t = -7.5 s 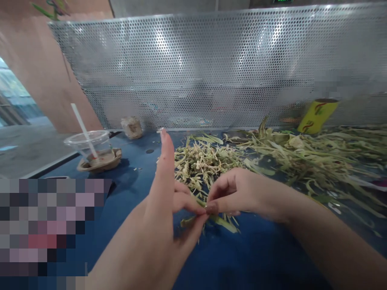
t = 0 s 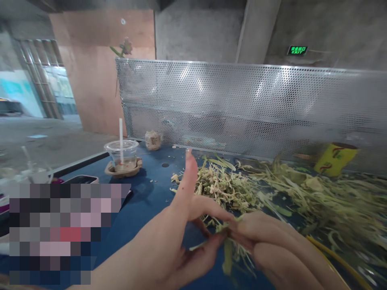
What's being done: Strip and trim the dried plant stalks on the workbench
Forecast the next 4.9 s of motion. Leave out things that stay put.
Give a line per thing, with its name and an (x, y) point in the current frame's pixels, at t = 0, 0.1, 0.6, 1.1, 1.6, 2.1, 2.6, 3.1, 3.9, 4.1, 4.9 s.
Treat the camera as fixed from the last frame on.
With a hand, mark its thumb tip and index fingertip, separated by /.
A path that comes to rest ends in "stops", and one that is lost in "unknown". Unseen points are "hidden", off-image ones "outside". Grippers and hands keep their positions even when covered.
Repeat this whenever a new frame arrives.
green leafy stalk piece: (227, 238) (229, 240) (220, 233) (212, 221) (212, 217) (210, 213) hidden hidden hidden hidden hidden
bunch of dried stalk strips: hidden hidden hidden hidden hidden hidden (213, 214) (221, 218) (221, 204) (223, 203) (231, 217)
left hand: (215, 241)/(200, 160) (219, 244)/(200, 156) (216, 221)/(205, 159) (209, 206)/(205, 159) (202, 201)/(210, 166) (202, 197)/(211, 167) (196, 202)/(223, 182) (199, 205)/(233, 196) (206, 193)/(207, 161) (209, 200)/(213, 166) (218, 219)/(211, 161)
right hand: (267, 258)/(245, 257) (274, 258)/(250, 262) (244, 230)/(243, 252) (222, 215)/(236, 211) (224, 213)/(229, 211) (218, 212)/(216, 202) (220, 204)/(213, 208) (229, 211)/(219, 206) (221, 201)/(220, 184) (225, 207)/(221, 185) (236, 235)/(219, 190)

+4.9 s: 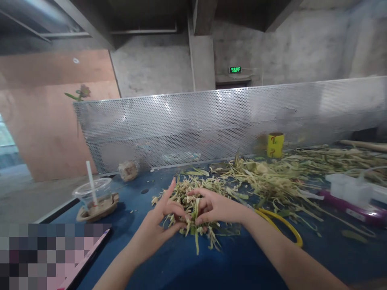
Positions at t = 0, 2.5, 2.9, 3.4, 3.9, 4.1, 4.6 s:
red and yellow scissors: (269, 219) (246, 222) (237, 220) (233, 218) (229, 221) stops
bunch of dried stalk strips: (193, 216) (196, 214) (202, 218) (205, 218) (203, 218) (203, 220) (203, 221)
left hand: (184, 221)/(171, 179) (190, 195)/(193, 165) (193, 195)/(200, 170) (198, 194)/(205, 172) (196, 197)/(204, 178) (194, 197)/(204, 176) (195, 198)/(205, 179)
right hand: (197, 227)/(186, 198) (242, 233)/(252, 221) (237, 229)/(243, 211) (235, 229)/(242, 213) (233, 230)/(237, 215) (232, 231)/(239, 211) (231, 233)/(239, 214)

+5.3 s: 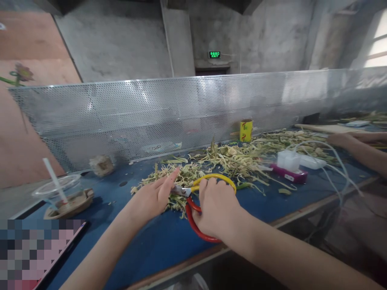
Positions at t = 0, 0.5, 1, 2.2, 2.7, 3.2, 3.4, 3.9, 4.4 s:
red and yellow scissors: (196, 197) (196, 199) (194, 198) (194, 203) (195, 203) (194, 204) stops
bunch of dried stalk strips: (175, 200) (173, 202) (171, 202) (172, 204) (173, 207) stops
left hand: (169, 187)/(179, 168) (162, 189)/(175, 173) (162, 190)/(174, 172) (163, 194)/(176, 172) (160, 194)/(172, 173) unknown
right hand: (195, 207)/(205, 184) (196, 208)/(206, 188) (193, 207)/(204, 187) (195, 214)/(202, 201) (197, 217)/(203, 190) (196, 219)/(204, 204) (192, 217)/(205, 208) (191, 218)/(204, 212) (194, 218)/(207, 217)

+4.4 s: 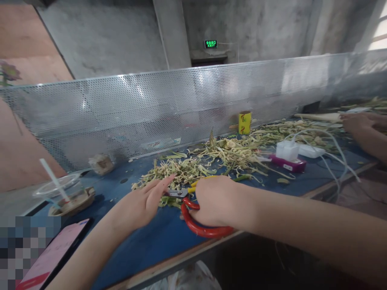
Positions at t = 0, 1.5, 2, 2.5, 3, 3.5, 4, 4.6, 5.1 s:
red and yellow scissors: (191, 198) (203, 238) (196, 233) (191, 231) (187, 222) (175, 194) (182, 188) (175, 187) (176, 188)
bunch of dried stalk strips: (169, 201) (159, 196) (161, 199) (163, 203) (165, 202) (160, 185) (160, 178) (155, 178) (153, 178)
left hand: (159, 194)/(173, 177) (154, 184)/(159, 158) unknown
right hand: (192, 210)/(206, 208) (181, 247)/outside (210, 207)/(191, 270) (203, 204)/(183, 263) (195, 195)/(194, 245) (182, 177)/(177, 214) (190, 172)/(180, 203) (186, 167)/(170, 202) (189, 168)/(166, 204)

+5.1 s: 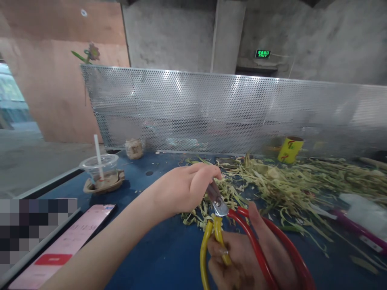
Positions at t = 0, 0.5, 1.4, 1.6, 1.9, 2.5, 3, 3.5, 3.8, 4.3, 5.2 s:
red and yellow scissors: (227, 224) (227, 223) (324, 255) (337, 266) (307, 252) (237, 186) (235, 191) (235, 193) (229, 196) (227, 199) (274, 178)
bunch of dried stalk strips: (204, 201) (207, 204) (265, 176) hidden hidden hidden hidden hidden hidden hidden hidden
small bunch of green stalk scraps: hidden hidden (199, 274) (199, 274) (199, 274) (196, 208) (209, 219) (185, 193) (181, 186) (187, 198) (254, 151)
left hand: (207, 183)/(218, 178) (208, 184)/(214, 190) (266, 180)/(262, 159) (266, 177)/(266, 151) (228, 257)/(214, 188) (204, 218)/(190, 185) (217, 225)/(210, 197) (196, 196)/(172, 166) (190, 192)/(168, 168) (197, 200)/(175, 170) (258, 156)/(243, 135)
right hand: (244, 201)/(215, 244) (243, 199)/(224, 250) (342, 239)/(316, 281) (357, 252)/outside (325, 235)/(291, 271) (219, 203)/(222, 196) (217, 214)/(229, 201) (222, 205)/(229, 190) (217, 208)/(227, 190) (216, 208)/(226, 195) (262, 177)/(270, 184)

